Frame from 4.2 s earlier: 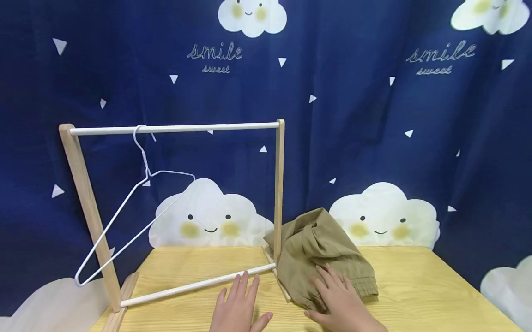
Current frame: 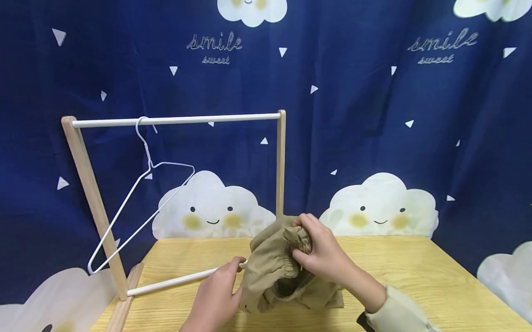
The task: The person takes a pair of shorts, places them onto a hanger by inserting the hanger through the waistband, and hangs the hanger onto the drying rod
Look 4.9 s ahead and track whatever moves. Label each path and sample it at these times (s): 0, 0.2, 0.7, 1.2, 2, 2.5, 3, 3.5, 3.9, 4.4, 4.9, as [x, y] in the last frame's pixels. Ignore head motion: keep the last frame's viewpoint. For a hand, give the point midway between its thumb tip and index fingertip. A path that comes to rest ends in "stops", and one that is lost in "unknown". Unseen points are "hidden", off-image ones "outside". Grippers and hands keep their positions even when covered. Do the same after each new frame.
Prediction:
khaki drawstring shorts: [283, 263] [281, 268] [285, 269] [285, 269] [284, 270] [285, 271] [284, 273] [280, 273] [282, 273] [283, 275] [284, 277]
left hand: [249, 269] [248, 266] [279, 279] [279, 266] [274, 255] [279, 264] [273, 257] [259, 255] [259, 256] [261, 248] [266, 257]
right hand: [297, 240] [293, 245] [288, 248] [285, 247] [284, 251] [279, 261] [281, 260] [290, 253] [295, 250] [291, 252] [288, 253]

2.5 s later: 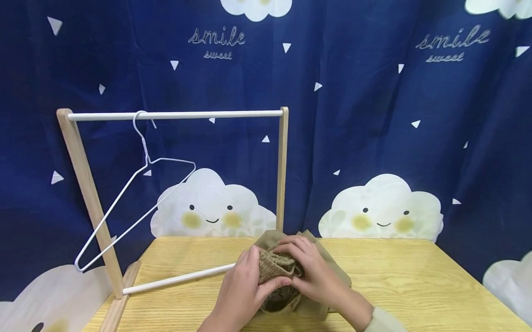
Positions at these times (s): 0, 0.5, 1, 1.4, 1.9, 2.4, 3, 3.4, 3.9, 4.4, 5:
left hand: [278, 267] [273, 259] [259, 256] [258, 257] [260, 249] [266, 258] [258, 259] [256, 253] [251, 246] stops
right hand: [279, 263] [281, 262] [291, 255] [296, 252] [291, 254] [289, 255] [295, 264] [279, 277] [280, 281] [291, 287] [287, 306]

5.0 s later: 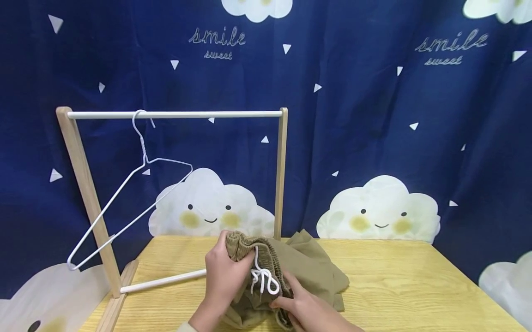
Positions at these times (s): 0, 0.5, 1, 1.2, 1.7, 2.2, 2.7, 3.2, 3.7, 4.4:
khaki drawstring shorts: [279, 279] [276, 279] [278, 271] [279, 268] [283, 266] [284, 273] [280, 283] [277, 285] [278, 287] [282, 281]
left hand: [250, 245] [238, 239] [243, 238] [247, 238] [252, 237] [255, 239] [252, 245] [233, 242] [236, 256] [223, 249]
right hand: [284, 306] [300, 275] [303, 235] [299, 230] [299, 216] [308, 226] [307, 257] [318, 248] [315, 250] [339, 244]

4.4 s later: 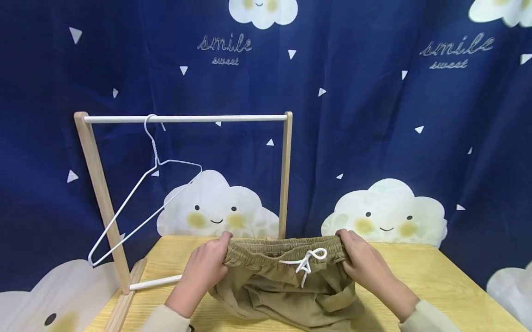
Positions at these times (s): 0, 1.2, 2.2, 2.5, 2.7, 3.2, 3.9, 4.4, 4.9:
khaki drawstring shorts: [286, 281] [292, 284] [297, 280] [296, 276] [296, 273] [296, 269] [299, 261] [300, 261] [298, 246]
left hand: [228, 249] [235, 264] [254, 255] [248, 251] [245, 247] [249, 242] [244, 242] [247, 246] [250, 235]
right hand: [343, 246] [341, 262] [343, 258] [344, 251] [345, 248] [351, 246] [350, 245] [349, 236] [348, 221]

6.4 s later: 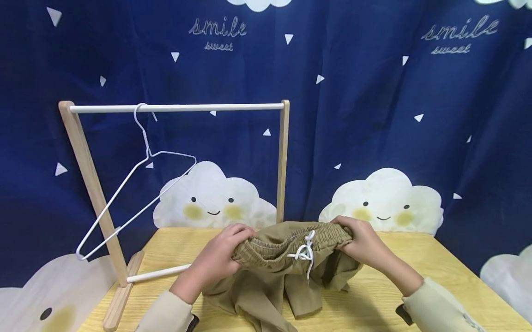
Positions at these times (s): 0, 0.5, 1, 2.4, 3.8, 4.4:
khaki drawstring shorts: [283, 269] [280, 279] [274, 274] [269, 279] stops
left hand: [251, 246] [253, 250] [235, 233] [231, 239] [266, 265] [255, 259]
right hand: [335, 237] [332, 259] [327, 250] [318, 243] [310, 255] [310, 254]

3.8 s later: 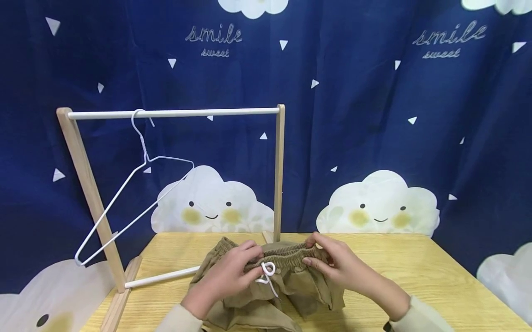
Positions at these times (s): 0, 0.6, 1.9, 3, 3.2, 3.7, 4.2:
khaki drawstring shorts: [273, 283] [269, 284] [263, 286] stops
white wire hanger: [141, 192] [141, 192] [152, 179] [151, 177] [150, 176] [154, 165] [175, 156]
left hand: [263, 267] [252, 261] [136, 179] [142, 164] [145, 163] [150, 150] [168, 143]

